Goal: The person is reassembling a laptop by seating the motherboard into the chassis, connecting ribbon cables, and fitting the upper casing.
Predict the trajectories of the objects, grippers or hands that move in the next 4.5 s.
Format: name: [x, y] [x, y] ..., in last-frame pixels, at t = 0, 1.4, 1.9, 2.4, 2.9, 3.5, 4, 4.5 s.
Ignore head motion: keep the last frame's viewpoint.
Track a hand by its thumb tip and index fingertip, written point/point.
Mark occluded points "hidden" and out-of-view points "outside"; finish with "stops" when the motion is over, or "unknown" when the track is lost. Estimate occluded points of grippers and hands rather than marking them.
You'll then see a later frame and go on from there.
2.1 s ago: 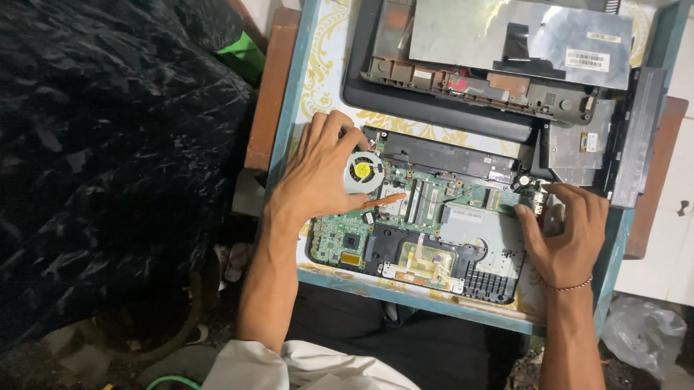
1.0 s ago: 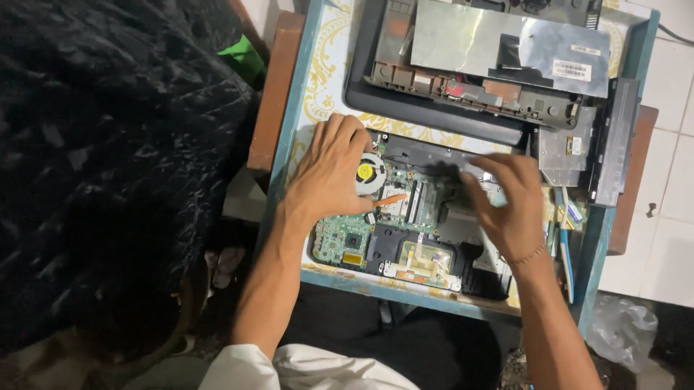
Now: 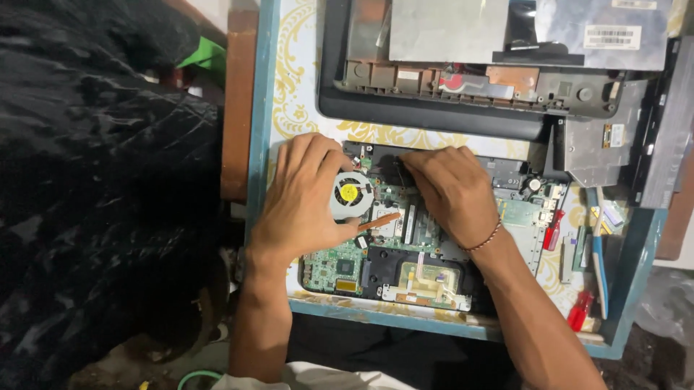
left hand: [354, 216]/[349, 171] [363, 223]/[352, 175] [369, 214]/[352, 173] [361, 219]/[352, 173] [360, 219]/[350, 175] [359, 220]/[350, 177] [357, 211]/[343, 197] [357, 215]/[352, 169]
right hand: [410, 158]/[401, 157] [399, 171]/[390, 169] [405, 164]/[399, 157] [407, 161]/[401, 156] [387, 176]/[390, 170] [391, 181]/[386, 178] [392, 181]/[390, 177] [396, 173]/[392, 163]

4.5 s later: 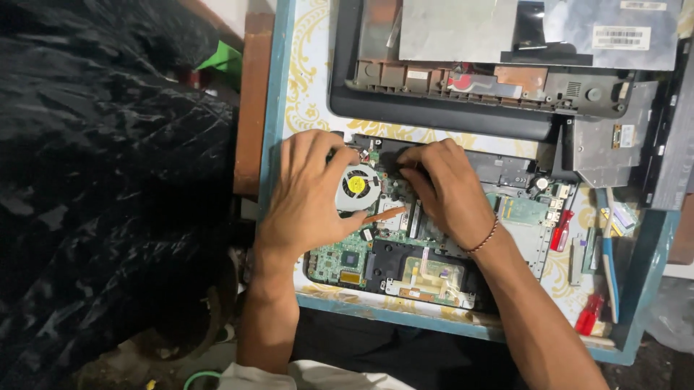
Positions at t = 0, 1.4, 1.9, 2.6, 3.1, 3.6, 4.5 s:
green laptop motherboard with fan: [412, 218] [414, 224] [404, 224] [399, 225] [408, 221] [411, 220] [412, 213]
left hand: [363, 210]/[359, 164] [361, 216]/[360, 170] [353, 210]/[354, 162] [357, 213]/[357, 162] [362, 199]/[360, 190] [364, 203]/[369, 170] [363, 159]/[351, 130]
right hand: [402, 168]/[398, 158] [380, 165]/[387, 158] [390, 178]/[391, 165] [377, 169]/[379, 163] [382, 166]/[401, 162] [408, 164]/[416, 159] [477, 159]/[482, 160]

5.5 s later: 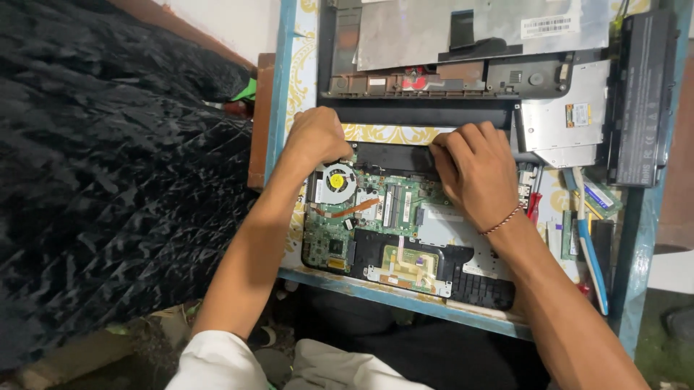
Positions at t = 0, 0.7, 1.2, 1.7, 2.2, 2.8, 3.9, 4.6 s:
small red-handled screwdriver: [535, 204] [535, 204] [535, 204] [535, 204] [535, 204] [546, 218] [574, 264] [586, 276]
left hand: [344, 156]/[338, 147] [347, 148]/[337, 135] [314, 122]/[309, 111] [258, 213]/[243, 195] [274, 220]/[264, 204] [267, 223]/[262, 198] [275, 188]/[276, 187] [232, 193]/[229, 190]
right hand: [432, 144]/[438, 146] [436, 143]/[441, 141] [452, 134]/[452, 133] [635, 185]/[645, 187] [518, 229]/[531, 228] [550, 225]/[559, 220] [563, 279]/[573, 274] [598, 282]/[597, 282]

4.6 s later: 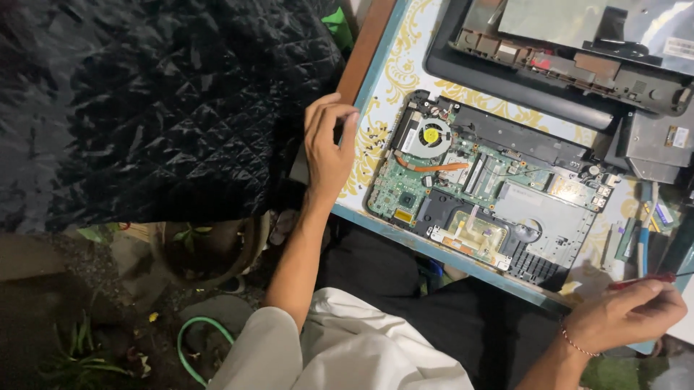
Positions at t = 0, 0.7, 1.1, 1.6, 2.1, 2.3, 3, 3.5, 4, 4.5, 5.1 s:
small red-handled screwdriver: [648, 280] [655, 279] [485, 261] [463, 256] [465, 249] [472, 237] [485, 126] [487, 129] stops
tiny screw: hidden hidden [410, 215] [433, 229] [440, 212] [449, 198] hidden hidden hidden hidden hidden
left hand: [357, 117]/[355, 113] [356, 172]/[356, 170] [407, 213]/[410, 204] [426, 230]/[429, 223] [433, 216]/[436, 208] [441, 207]/[449, 186] [428, 91]/[434, 102] [427, 97]/[434, 106] [427, 101]/[437, 106] stops
right hand: [660, 285]/[652, 287] [660, 284]/[656, 282] [488, 274]/[489, 265] [463, 267]/[463, 259] [466, 255]/[465, 249] [474, 242]/[472, 234] [480, 117]/[480, 113] [475, 118]/[477, 114] stops

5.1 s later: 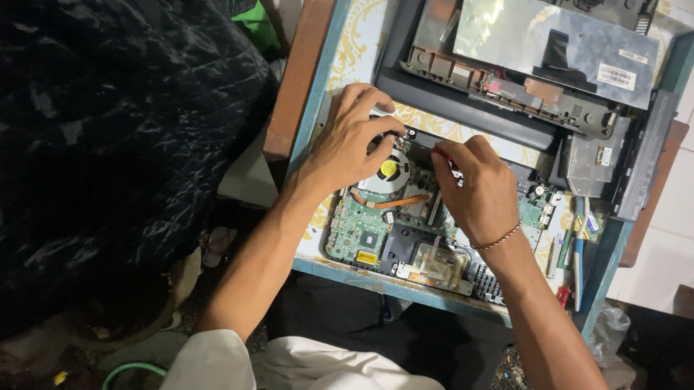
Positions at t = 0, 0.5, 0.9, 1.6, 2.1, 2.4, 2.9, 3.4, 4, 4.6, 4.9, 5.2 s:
small red-handled screwdriver: [444, 156] hidden hidden hidden [434, 133] [435, 133] [490, 266] [489, 270] [493, 279] [497, 281] [501, 284] [502, 292]
left hand: [390, 136]/[399, 138] [396, 138]/[402, 137] [393, 142]/[399, 136] [391, 143]/[402, 134] [393, 141]/[403, 129] [401, 143]/[395, 135] [312, 191]/[321, 181] [321, 186]/[324, 175] [320, 191]/[320, 185] [332, 167]/[330, 165] [342, 172]/[335, 173] [383, 253]/[384, 244]
right hand: [436, 153]/[438, 146] [440, 133]/[435, 133] [409, 122]/[434, 128] [420, 123]/[406, 100] [438, 125]/[428, 100] [427, 137]/[425, 108] [495, 273]/[497, 264] [500, 271]/[507, 269] [502, 279]/[509, 273] [507, 282]/[511, 275] [507, 284]/[514, 277] [501, 304]/[497, 286]

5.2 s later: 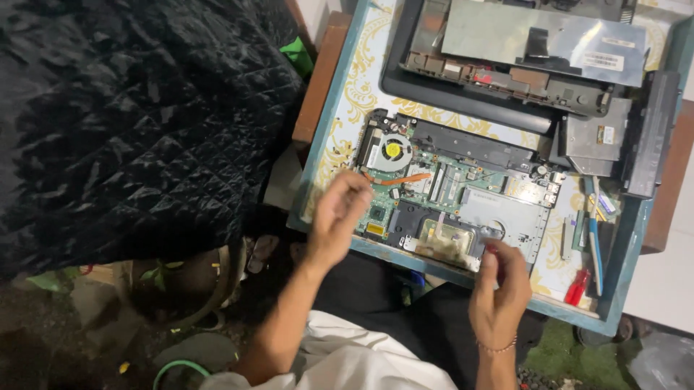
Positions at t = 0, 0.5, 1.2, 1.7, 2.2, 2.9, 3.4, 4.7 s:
small red-handled screwdriver: [489, 248] [465, 267] [463, 248] [474, 185] [389, 200] [384, 193] [387, 189] [430, 165]
tiny screw: [367, 186] [428, 232] [431, 212] [445, 162] hidden hidden hidden hidden
left hand: [370, 199]/[372, 193] [424, 239]/[428, 232] [426, 216]/[432, 207] [389, 101]/[391, 98] [360, 86]/[366, 85] [368, 92]/[370, 92] [378, 103]/[381, 104] [385, 126]/[391, 127]
right hand: [488, 258]/[485, 243] [463, 272]/[461, 255] [463, 253]/[459, 236] [475, 192]/[471, 180] [390, 206]/[390, 196] [382, 198]/[384, 190] [384, 188]/[385, 185] [418, 160]/[419, 157]

